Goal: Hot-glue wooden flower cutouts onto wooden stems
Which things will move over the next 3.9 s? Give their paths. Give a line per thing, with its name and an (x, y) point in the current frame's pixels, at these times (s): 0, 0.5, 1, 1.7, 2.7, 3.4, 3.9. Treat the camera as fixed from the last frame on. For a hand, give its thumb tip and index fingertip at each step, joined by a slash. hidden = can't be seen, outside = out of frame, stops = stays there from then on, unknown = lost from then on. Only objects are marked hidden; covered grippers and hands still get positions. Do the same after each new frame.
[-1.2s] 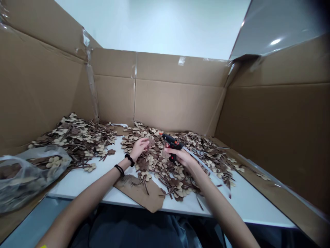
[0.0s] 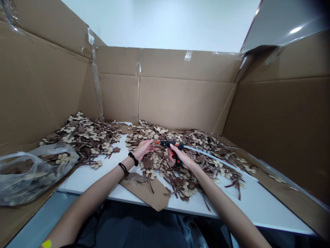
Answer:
black and orange hot glue gun: (172, 146) (172, 146) (172, 146) (177, 145) (178, 136) (189, 133) (185, 133)
brown wooden flower cutout: (154, 145) (154, 144) (154, 144) (151, 139) (165, 163) (159, 156) hidden
left hand: (153, 140)/(157, 142) (153, 140)/(157, 142) (153, 140)/(157, 141) (149, 136)/(148, 139) (167, 165)/(167, 168) (160, 154)/(158, 157) (163, 149)/(160, 151)
right hand: (170, 144)/(171, 156) (169, 145)/(173, 156) (168, 146)/(174, 157) (174, 160)/(171, 152) (169, 145)/(171, 144) (180, 137)/(182, 136) (177, 139)/(179, 138)

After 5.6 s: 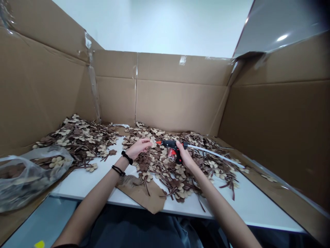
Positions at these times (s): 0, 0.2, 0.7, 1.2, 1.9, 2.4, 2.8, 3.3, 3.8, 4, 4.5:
black and orange hot glue gun: (173, 145) (172, 145) (172, 146) (171, 146) (167, 146) (161, 155) (159, 157) (155, 159) stops
pale wooden flower cutout: (153, 143) (153, 143) (153, 144) (153, 143) (142, 140) (144, 151) stops
left hand: (156, 144)/(154, 146) (155, 144)/(154, 145) (156, 145)/(155, 144) (155, 144)/(155, 144) (142, 141)/(140, 141) (143, 151)/(144, 151) (145, 154)/(144, 152) (145, 153)/(143, 154) stops
right hand: (177, 142)/(172, 150) (176, 142)/(173, 148) (176, 142)/(172, 157) (175, 141)/(173, 156) (168, 155)/(168, 151) (167, 164)/(163, 157) (166, 160)/(161, 156) (152, 159)/(153, 160) (150, 159)/(149, 158) (149, 160)/(149, 159) (151, 153)/(152, 153)

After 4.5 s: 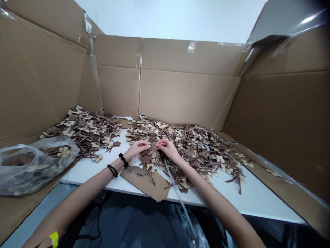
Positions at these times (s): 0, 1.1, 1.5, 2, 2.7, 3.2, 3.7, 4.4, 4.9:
right hand: (156, 145)/(157, 145) (155, 147)/(154, 142) (153, 147)/(154, 142) (153, 147)/(152, 144) (153, 150)/(152, 150) (155, 151)/(153, 152) stops

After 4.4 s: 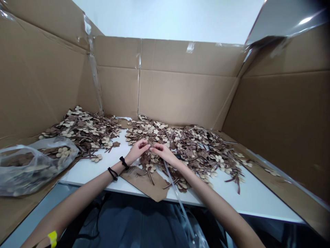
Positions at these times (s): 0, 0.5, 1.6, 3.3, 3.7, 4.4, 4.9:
black and orange hot glue gun: (160, 152) (160, 152) (160, 152) (163, 152) (162, 148) (175, 135) (170, 142)
brown wooden flower with stem: hidden hidden hidden hidden hidden (155, 134) (153, 141)
left hand: (151, 145)/(149, 145) (151, 146)/(149, 146) (151, 147)/(148, 147) (97, 109)/(101, 111) (153, 156)/(155, 155) (155, 134)/(154, 132) (154, 138)/(154, 140)
right hand: (151, 149)/(152, 153) (151, 148)/(152, 153) (150, 149)/(152, 153) (174, 157)/(169, 152) (168, 153)/(164, 148) (176, 134)/(172, 142) (173, 140)/(171, 150)

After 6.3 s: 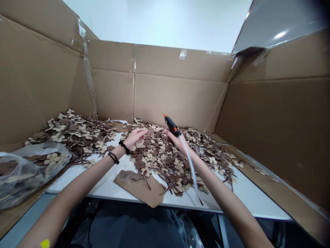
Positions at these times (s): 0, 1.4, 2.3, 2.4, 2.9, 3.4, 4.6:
black and orange hot glue gun: hidden (188, 101) (188, 101) (188, 100) (190, 100) (182, 103) (176, 105)
brown wooden flower with stem: (148, 131) (170, 110) (170, 109) (170, 108) (171, 108) (164, 111) (161, 113)
small wooden flower cutout: hidden hidden hidden hidden (157, 126) (158, 111) (160, 113)
left hand: (150, 130)/(149, 132) (156, 148)/(155, 150) (155, 152)/(156, 151) (155, 154)/(156, 153) (158, 125)/(157, 126) (158, 110)/(154, 113) (161, 113)/(154, 115)

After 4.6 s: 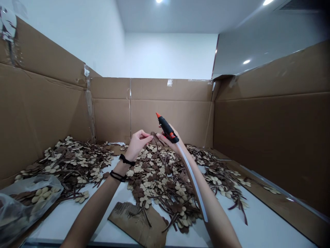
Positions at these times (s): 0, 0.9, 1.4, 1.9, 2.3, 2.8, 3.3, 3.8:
black and orange hot glue gun: (167, 129) (161, 131) (191, 120) (209, 117) (217, 115) (210, 116) (187, 121) (184, 121)
brown wooden flower with stem: (154, 136) (152, 136) (127, 150) hidden hidden hidden hidden hidden
small wooden flower cutout: (153, 136) (151, 136) (126, 149) hidden hidden hidden hidden hidden
heap of wooden flowers and stems: (175, 201) (175, 201) (175, 201) (175, 201) (179, 189) (175, 172) (175, 173) (175, 167)
left hand: (154, 137)/(148, 138) (154, 136)/(153, 138) (127, 151)/(126, 150) (128, 125)/(139, 126) (195, 230)/(199, 210) (169, 178)/(167, 178) (171, 177)/(177, 175) (178, 180)/(177, 179)
right hand: (158, 136)/(159, 128) (154, 137)/(156, 131) (177, 126)/(181, 120) (193, 122)/(196, 116) (199, 120)/(203, 113) (193, 121)/(195, 116) (176, 127)/(175, 122) (172, 128)/(174, 120)

